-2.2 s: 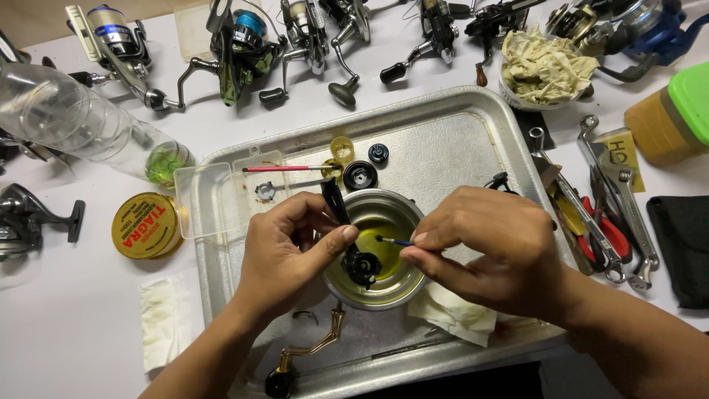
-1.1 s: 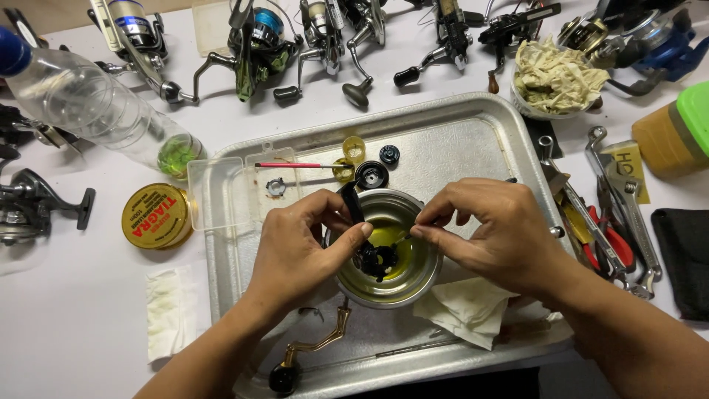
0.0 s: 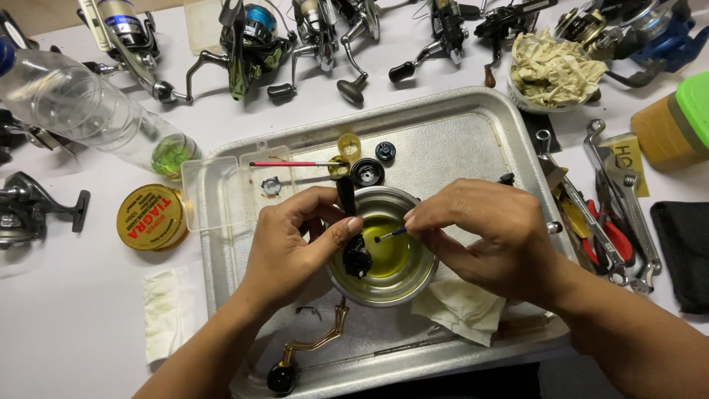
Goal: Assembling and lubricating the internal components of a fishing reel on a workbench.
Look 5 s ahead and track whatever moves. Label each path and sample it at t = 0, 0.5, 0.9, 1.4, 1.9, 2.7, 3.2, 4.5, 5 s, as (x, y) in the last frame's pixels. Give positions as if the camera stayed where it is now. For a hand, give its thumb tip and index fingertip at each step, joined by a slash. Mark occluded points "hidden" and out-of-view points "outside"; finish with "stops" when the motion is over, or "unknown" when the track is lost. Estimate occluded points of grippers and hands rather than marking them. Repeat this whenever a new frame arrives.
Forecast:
black fishing reel body: (353, 247) (358, 245) (359, 245) (360, 248) (358, 248) (358, 247) (357, 249) (369, 251) (366, 251)
small blue paintbrush: (403, 231) (413, 232) (415, 233) (408, 244) (408, 255) (405, 261) (408, 254) (407, 231) (418, 219)
left hand: (360, 223)/(358, 206) (356, 227)/(358, 202) (357, 225)/(358, 210) (356, 224)/(359, 205) (355, 225)/(356, 209) (357, 225)/(357, 206) (359, 225)/(357, 211) (369, 227)/(350, 222) (367, 229)/(349, 223)
right hand: (407, 232)/(411, 231) (414, 221)/(424, 217) (432, 233)/(453, 228) (421, 261)/(428, 245) (416, 274)/(422, 262) (412, 277)/(420, 268) (419, 274)/(418, 259) (407, 233)/(415, 227) (433, 205)/(448, 194)

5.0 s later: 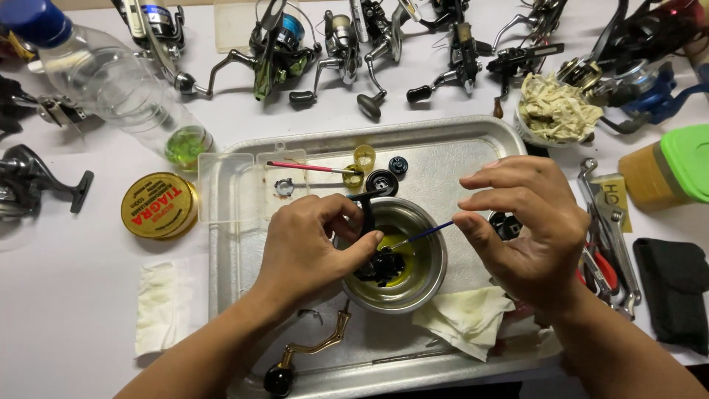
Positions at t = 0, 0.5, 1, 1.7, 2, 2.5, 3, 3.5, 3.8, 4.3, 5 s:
black fishing reel body: (378, 258) (376, 261) (377, 252) (396, 268) (390, 259) (399, 262) (397, 267) (392, 266) (394, 268) stops
left hand: (381, 237)/(364, 230) (379, 237)/(362, 233) (390, 249)/(391, 227) (405, 267)/(409, 273) (408, 285)/(410, 283) (418, 295)/(403, 302) (411, 301)/(410, 306) (391, 297)/(402, 305) (400, 301)/(403, 310) (398, 302)/(405, 311) (403, 302)/(399, 310)
right hand: (455, 218)/(468, 209) (456, 202)/(468, 192) (452, 199)/(459, 188) (475, 198)/(468, 192) (470, 197)/(464, 191) (473, 197)/(461, 196) (429, 262)/(399, 231) (431, 313)/(399, 277) (439, 275)/(411, 240) (441, 261)/(421, 237) (430, 274)/(422, 252)

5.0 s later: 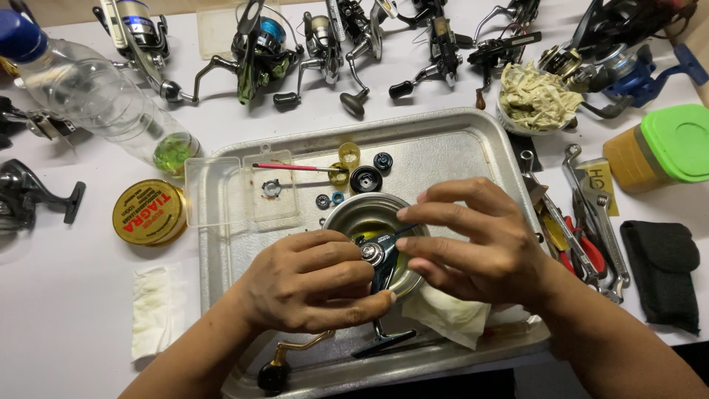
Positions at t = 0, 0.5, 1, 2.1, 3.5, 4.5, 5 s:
black fishing reel body: (377, 264) (374, 259) (371, 259) (349, 243) (341, 242) (342, 243) (347, 250)
crumpled stained white tissue: (449, 314) (449, 314) (449, 314) (449, 314) (435, 314) (386, 253) (394, 249)
left hand: (386, 294)/(382, 302) (383, 268)/(391, 268) (372, 257)/(383, 251) (354, 233)/(367, 221) (334, 215)/(346, 203) (339, 220)/(348, 211) (353, 235)/(360, 220)
right hand: (410, 265)/(403, 245) (425, 237)/(418, 222) (439, 235)/(431, 220) (446, 234)/(439, 225) (469, 323)/(443, 289) (405, 265)/(404, 257) (363, 261)/(367, 259)

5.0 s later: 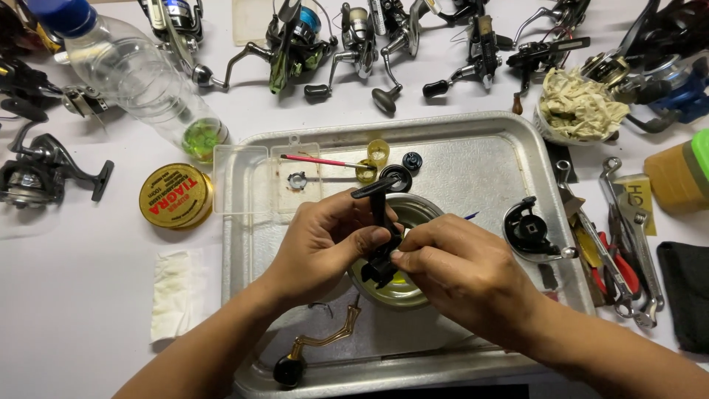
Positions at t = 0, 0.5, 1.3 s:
crumpled stained white tissue: (437, 254) (446, 250) (457, 237)
left hand: (388, 235)/(395, 219) (378, 219)/(389, 209) (397, 231)/(401, 221)
right hand: (398, 262)/(403, 260) (432, 253)/(431, 244) (448, 235)/(455, 231)

